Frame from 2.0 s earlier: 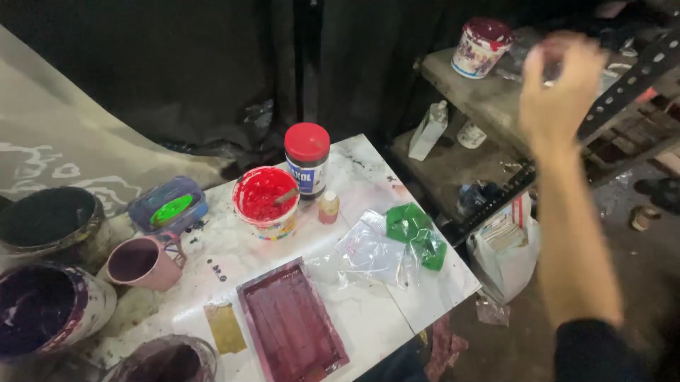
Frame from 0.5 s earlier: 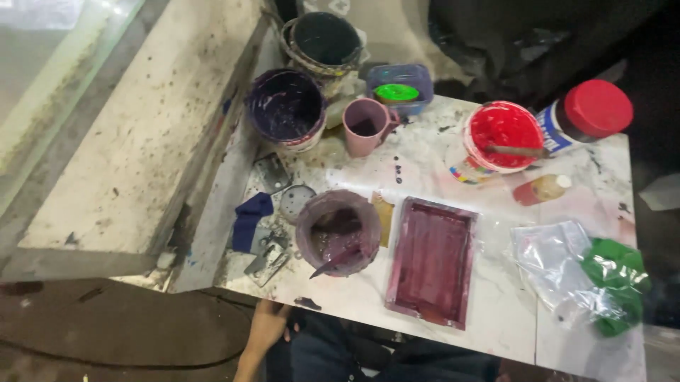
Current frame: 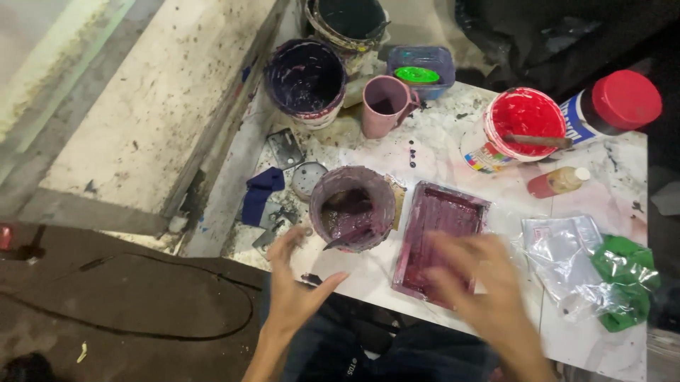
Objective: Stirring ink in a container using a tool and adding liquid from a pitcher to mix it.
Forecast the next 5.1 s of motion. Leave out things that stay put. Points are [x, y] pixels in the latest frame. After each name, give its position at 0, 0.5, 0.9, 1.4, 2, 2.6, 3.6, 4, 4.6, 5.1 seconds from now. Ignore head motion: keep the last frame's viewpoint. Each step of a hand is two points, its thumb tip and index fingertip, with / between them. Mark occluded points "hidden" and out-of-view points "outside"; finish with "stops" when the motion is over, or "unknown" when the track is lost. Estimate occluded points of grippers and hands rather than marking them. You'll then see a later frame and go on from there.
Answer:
white bucket of maroon ink: [352, 208] [365, 222] [369, 225] [370, 228] [378, 231] [378, 232] [381, 229] [381, 230] [377, 229] [384, 230]
ink-stained stirring stick: [346, 238] [361, 245] [399, 241] [402, 247] [397, 256] [388, 258] [407, 239] [407, 239] [387, 253] [405, 240]
left hand: [343, 274]/[296, 229] [372, 248]/[305, 220] [377, 260]/[319, 228] [376, 262]/[346, 211] [378, 258]/[372, 219] [380, 262]/[376, 219] [379, 255]/[388, 213] [381, 256]/[384, 215] [379, 254]/[383, 214] [376, 256]/[395, 214]
right hand: [430, 273]/[431, 239] [353, 274]/[349, 261] [408, 257]/[417, 255] [410, 264]/[416, 249] [404, 279]/[409, 272] [400, 277]/[402, 276] [416, 259]/[419, 252] [429, 267]/[422, 258] [391, 267]/[402, 276] [418, 262]/[416, 252]

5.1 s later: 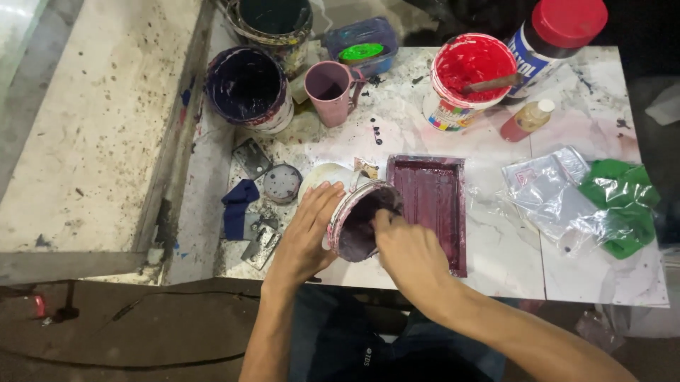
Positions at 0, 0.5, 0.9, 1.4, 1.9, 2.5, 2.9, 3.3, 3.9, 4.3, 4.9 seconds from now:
ink-stained stirring stick: [378, 216] [366, 235] [372, 226] [380, 224] [361, 232] [374, 227] [360, 233] [366, 230] [364, 234] [363, 230] [369, 234]
right hand: [390, 235]/[387, 226] [366, 250]/[377, 254] [368, 241]/[380, 244] [380, 249]/[386, 246] [360, 247]/[369, 247] [373, 248]/[379, 248] [365, 242]/[377, 245] [362, 245]/[374, 246] [367, 246]/[376, 252] [363, 247]/[375, 248] [369, 248]/[383, 254]

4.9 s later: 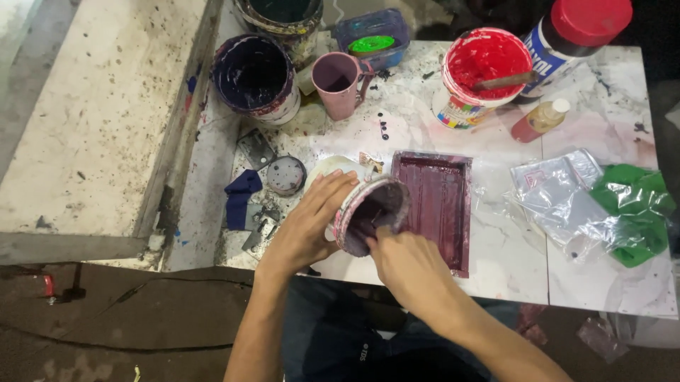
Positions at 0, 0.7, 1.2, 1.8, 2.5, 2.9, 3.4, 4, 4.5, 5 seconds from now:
ink-stained stirring stick: [371, 229] [383, 214] [364, 228] [377, 215] [367, 223] [383, 223] [374, 230] [388, 211] [393, 212] [374, 227]
right hand: [371, 243]/[385, 250] [379, 227]/[392, 233] [369, 240]/[383, 250] [369, 227]/[385, 233] [366, 236]/[377, 239] [379, 238]/[391, 243] [371, 243]/[384, 249] [382, 221]/[393, 225] [394, 227]/[408, 227] [377, 240]/[396, 247]

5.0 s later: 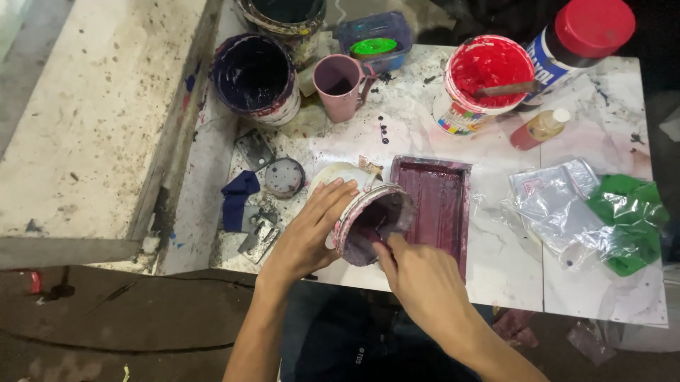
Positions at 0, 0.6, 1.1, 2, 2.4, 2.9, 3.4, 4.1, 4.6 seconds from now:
ink-stained stirring stick: [374, 236] [386, 230] [392, 217] [368, 235] [388, 217] [379, 232] [368, 236] [392, 213] [382, 230]
right hand: [376, 248]/[395, 256] [387, 240]/[392, 246] [384, 230]/[395, 236] [367, 245]/[379, 250] [378, 226]/[391, 238] [380, 237]/[386, 241] [369, 248]/[383, 256] [390, 225]/[404, 222] [380, 240]/[388, 243]

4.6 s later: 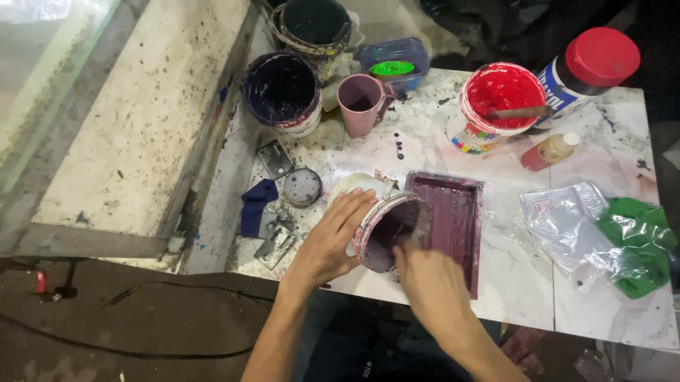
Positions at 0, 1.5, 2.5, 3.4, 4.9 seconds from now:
ink-stained stirring stick: [399, 241] [405, 227] [411, 229] [392, 242] [392, 250]
right hand: [397, 250]/[405, 253] [398, 235]/[409, 244] [406, 238]/[424, 205] [395, 253]/[403, 263] [392, 260]/[404, 269]

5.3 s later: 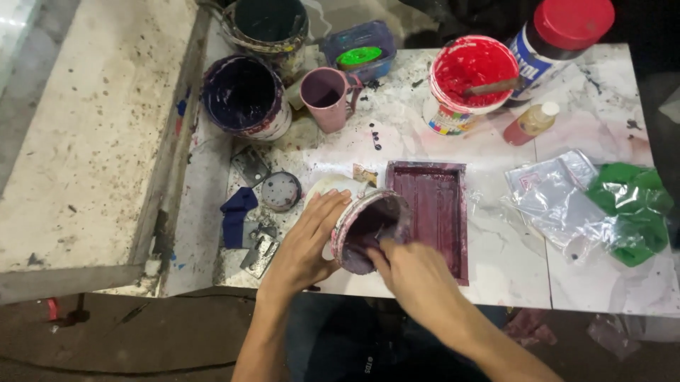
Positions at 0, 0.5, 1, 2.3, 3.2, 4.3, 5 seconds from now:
ink-stained stirring stick: [373, 242] [377, 242] [395, 217] [386, 232] [388, 232] [389, 233] [386, 241]
left hand: [355, 255]/[347, 204] [357, 255]/[357, 203] [358, 257]/[357, 200] [355, 255]/[350, 199] [363, 269]/[358, 200] [364, 268]/[356, 204] [364, 274]/[347, 208]
right hand: [371, 253]/[386, 262] [380, 258]/[387, 259] [392, 227]/[405, 228] [380, 247]/[392, 245] [387, 242]/[400, 246] [387, 242]/[399, 246] [409, 251]/[399, 246]

